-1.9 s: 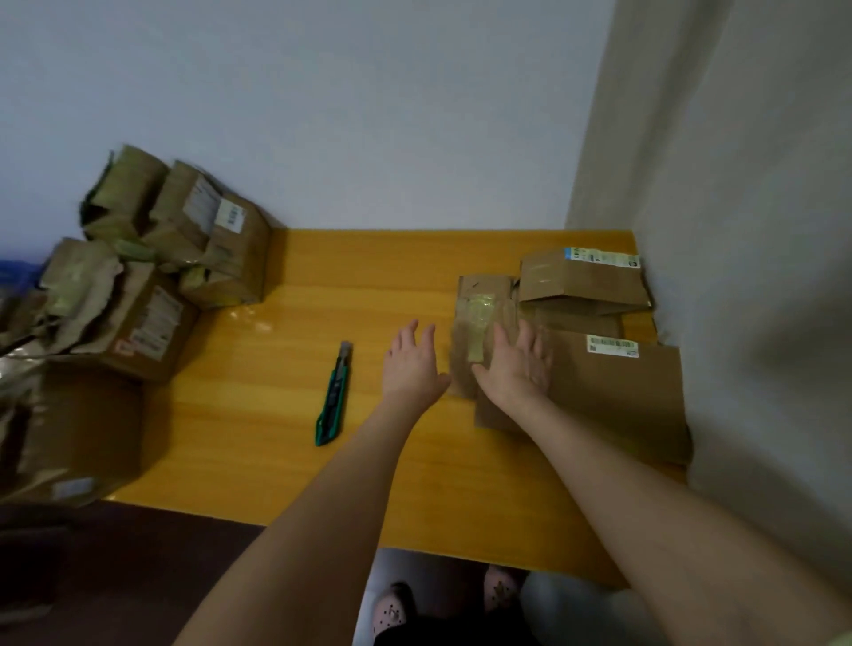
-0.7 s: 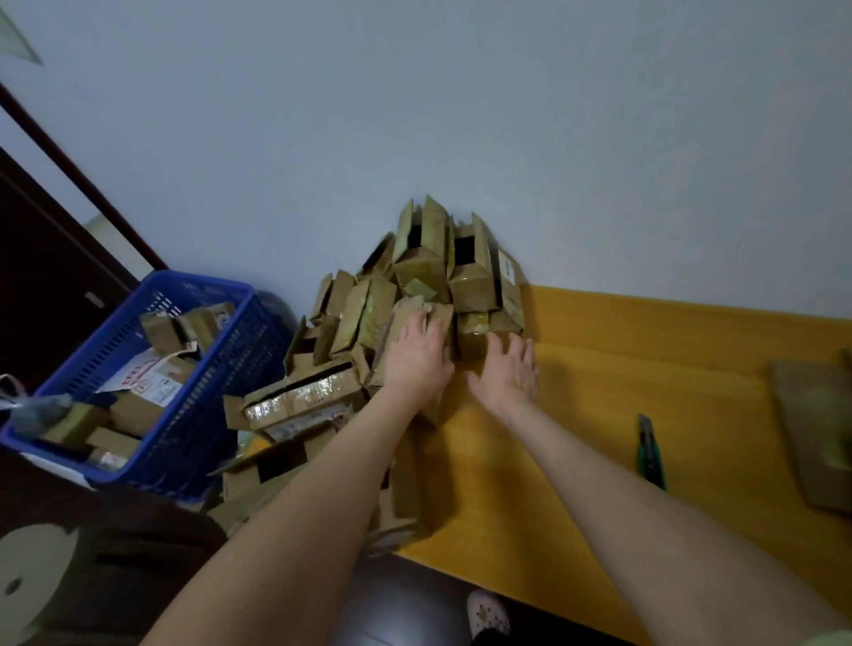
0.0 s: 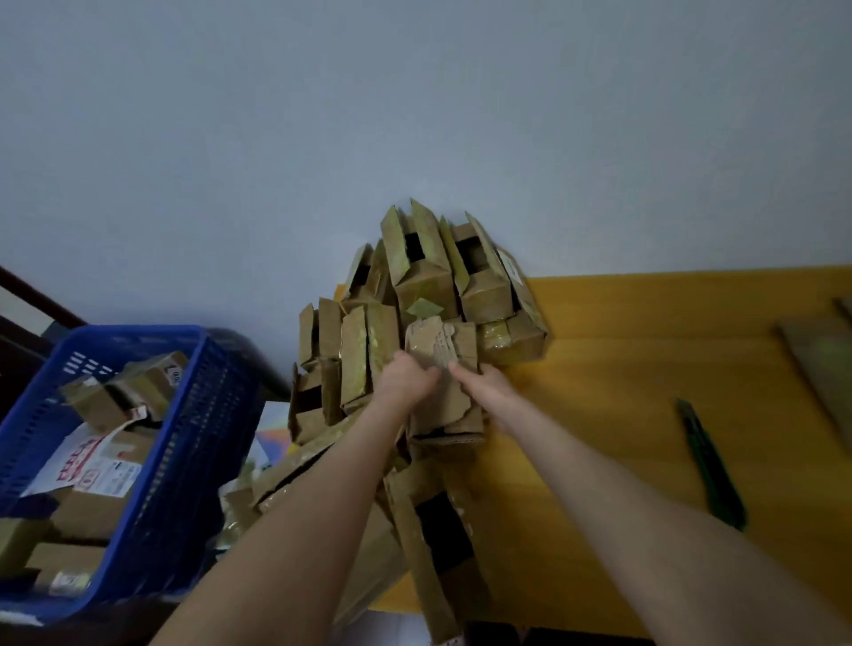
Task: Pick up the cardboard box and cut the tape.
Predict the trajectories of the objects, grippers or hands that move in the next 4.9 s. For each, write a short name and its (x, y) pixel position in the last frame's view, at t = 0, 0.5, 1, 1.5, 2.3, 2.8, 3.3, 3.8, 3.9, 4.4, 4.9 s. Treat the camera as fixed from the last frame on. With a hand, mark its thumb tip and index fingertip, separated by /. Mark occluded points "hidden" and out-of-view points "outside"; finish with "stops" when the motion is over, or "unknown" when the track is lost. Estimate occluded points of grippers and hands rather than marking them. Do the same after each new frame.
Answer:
small taped cardboard box with torn flap and red sticker: (443, 380) (460, 343) (570, 342) (593, 389) (607, 389) (593, 386) (585, 387) (582, 414) (582, 420) stops
green utility knife: (712, 469) (712, 469) (712, 469) (712, 469) (712, 469) (713, 469) (640, 452) (631, 403) (635, 407) (625, 421) (636, 412)
left hand: (435, 368)/(404, 361) (424, 322)/(407, 312) (538, 303)/(541, 273) (573, 380)/(564, 325) (598, 409)/(577, 351) (637, 421)/(579, 345) (617, 413)/(569, 343) (604, 441)/(542, 372) (600, 427)/(552, 399) (621, 446)/(541, 362) (638, 426)/(560, 354)
right hand: (445, 359)/(476, 364) (460, 347)/(490, 336) (683, 289)/(614, 314) (606, 410)/(650, 369) (613, 417)/(670, 370) (673, 444)/(688, 428) (643, 471)/(670, 458) (601, 411)/(626, 403) (604, 420)/(629, 406) (629, 398)/(618, 412) (638, 388)/(645, 402)

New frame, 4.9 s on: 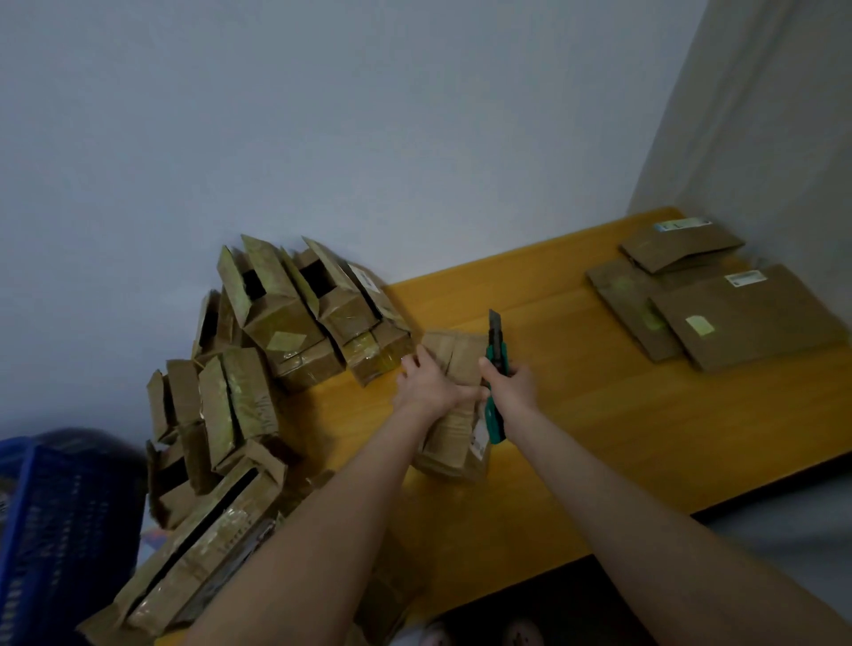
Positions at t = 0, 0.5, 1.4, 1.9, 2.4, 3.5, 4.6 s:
small taped cardboard box with torn flap and red sticker: (454, 404) (459, 401) (417, 406) (417, 406) (417, 404) (463, 415) (467, 438)
green utility knife: (495, 378) (515, 382) (513, 396) (511, 393) (520, 407) (482, 354) (459, 400)
left hand: (490, 391)/(418, 348) (467, 435)/(455, 347) (445, 429)/(431, 347) (444, 427)/(431, 348) (444, 427)/(431, 347) (444, 370)/(414, 349) (436, 385)/(418, 377)
right hand: (484, 359)/(496, 368) (501, 371)/(507, 367) (510, 402)/(506, 372) (508, 399)/(498, 373) (515, 408)/(503, 384) (470, 351)/(475, 343) (499, 420)/(471, 384)

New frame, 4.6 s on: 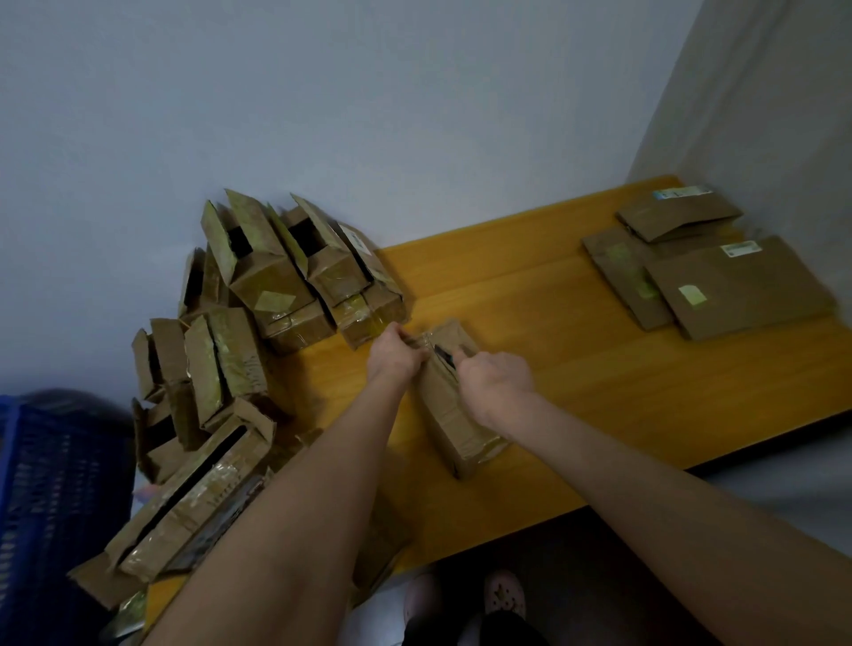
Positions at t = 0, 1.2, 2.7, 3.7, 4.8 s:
small taped cardboard box with torn flap and red sticker: (457, 400) (411, 350) (398, 365) (397, 366) (422, 366)
green utility knife: (450, 361) (483, 342) (496, 392) (519, 407) (506, 366)
left hand: (427, 348)/(409, 339) (339, 343)/(332, 342) (433, 395)/(428, 312) (440, 390)/(422, 311) (448, 367)/(406, 306)
right hand: (489, 381)/(462, 346) (488, 346)/(473, 331) (484, 377)/(481, 351) (497, 393)/(496, 369) (492, 344)/(484, 367)

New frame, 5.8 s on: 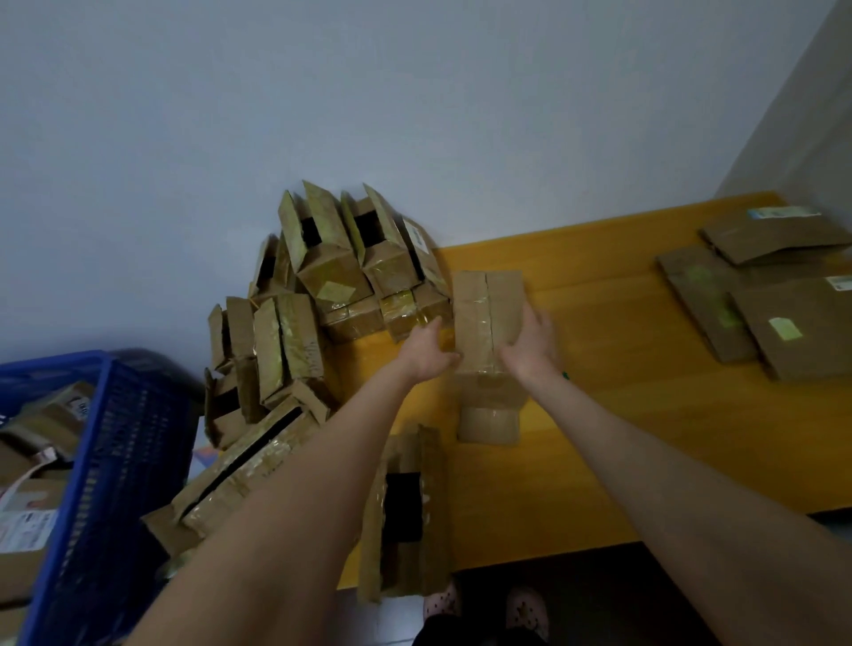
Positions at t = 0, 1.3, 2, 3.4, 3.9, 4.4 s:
small taped cardboard box with torn flap and red sticker: (489, 346) (476, 348) (476, 348) (476, 348) (476, 348) (467, 379)
open cardboard box with white shipping label: (406, 510) (399, 499) (389, 389) (259, 319) stops
left hand: (459, 356)/(436, 314) (396, 449)/(368, 416) (348, 351)/(350, 341) (146, 281)/(117, 285) (366, 260)/(348, 233) (467, 357)/(425, 342)
right hand: (499, 344)/(521, 302) (406, 405)/(411, 390) (391, 360)/(434, 321) (300, 272)/(293, 247) (417, 287)/(430, 246) (462, 375)/(503, 334)

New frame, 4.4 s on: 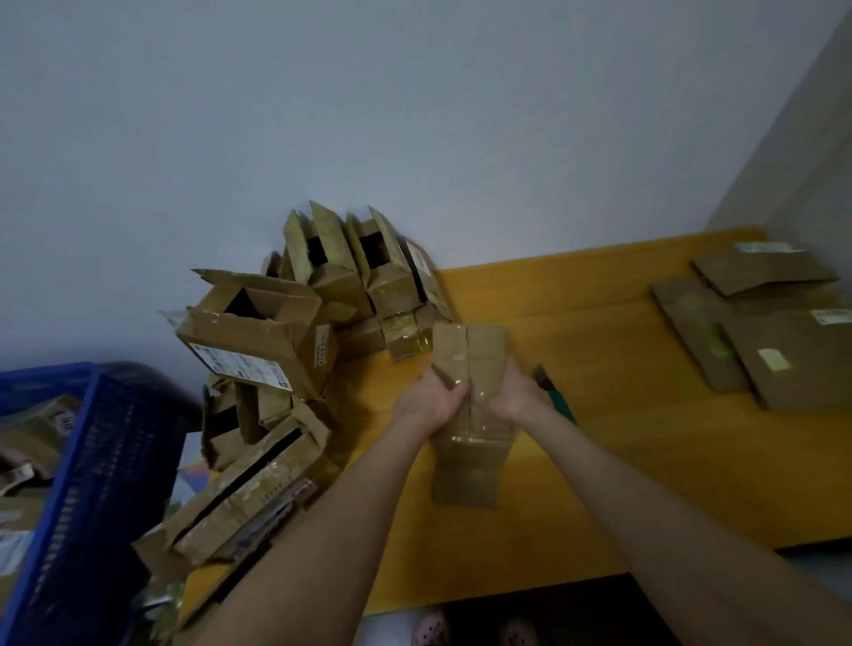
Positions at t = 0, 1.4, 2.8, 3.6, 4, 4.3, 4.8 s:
small taped cardboard box with torn flap and red sticker: (471, 404) (449, 454) (467, 428) (496, 383) (499, 385) (504, 391) (504, 423)
left hand: (470, 380)/(427, 364) (448, 419)/(407, 381) (466, 376)/(466, 377) (442, 366)/(372, 336) (453, 396)/(400, 344) (434, 388)/(410, 351) (414, 363)/(424, 368)
right hand: (464, 399)/(504, 359) (444, 430)/(503, 368) (507, 385)/(533, 348) (562, 351)/(565, 377) (559, 349)/(555, 366) (567, 357)/(568, 371) (584, 367)/(555, 414)

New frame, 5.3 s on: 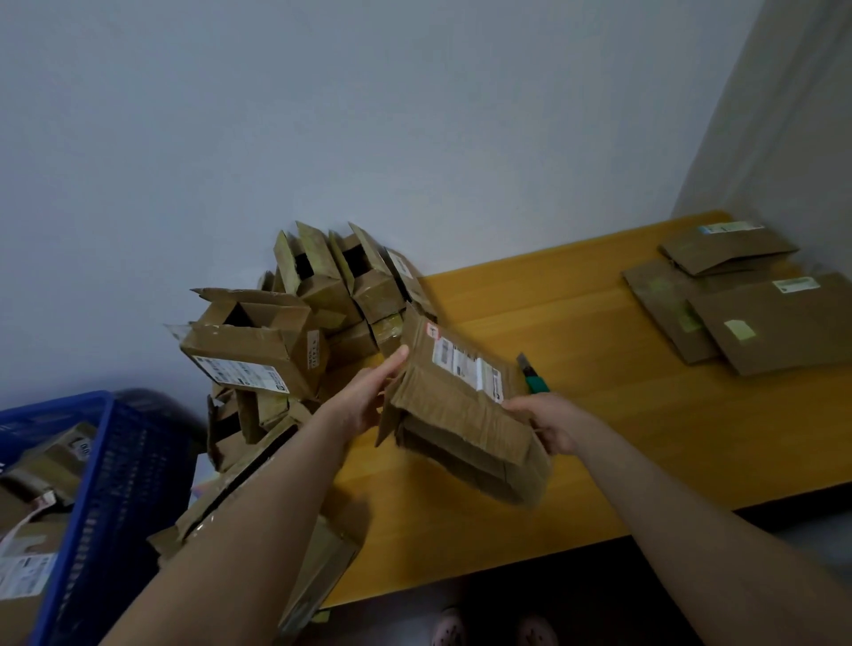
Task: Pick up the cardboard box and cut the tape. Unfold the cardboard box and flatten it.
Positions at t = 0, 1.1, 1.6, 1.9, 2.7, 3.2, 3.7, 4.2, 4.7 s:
small taped cardboard box with torn flap and red sticker: (462, 406) (453, 424) (436, 433) (436, 436) (437, 435) (439, 433) (440, 432) (437, 432) (480, 420)
left hand: (419, 347)/(416, 377) (418, 416)/(400, 374) (473, 425)/(455, 395) (434, 408)/(422, 383) (431, 426)/(415, 399) (437, 455)/(415, 424) (441, 453)/(415, 423) (405, 447)/(363, 425) (403, 410)/(383, 406)
right hand: (496, 410)/(509, 414) (485, 411)/(514, 398) (453, 389)/(454, 361) (441, 390)/(447, 367) (440, 393)/(440, 372) (442, 447)/(444, 417) (441, 444)/(445, 413) (474, 444)/(501, 394) (531, 414)/(561, 376)

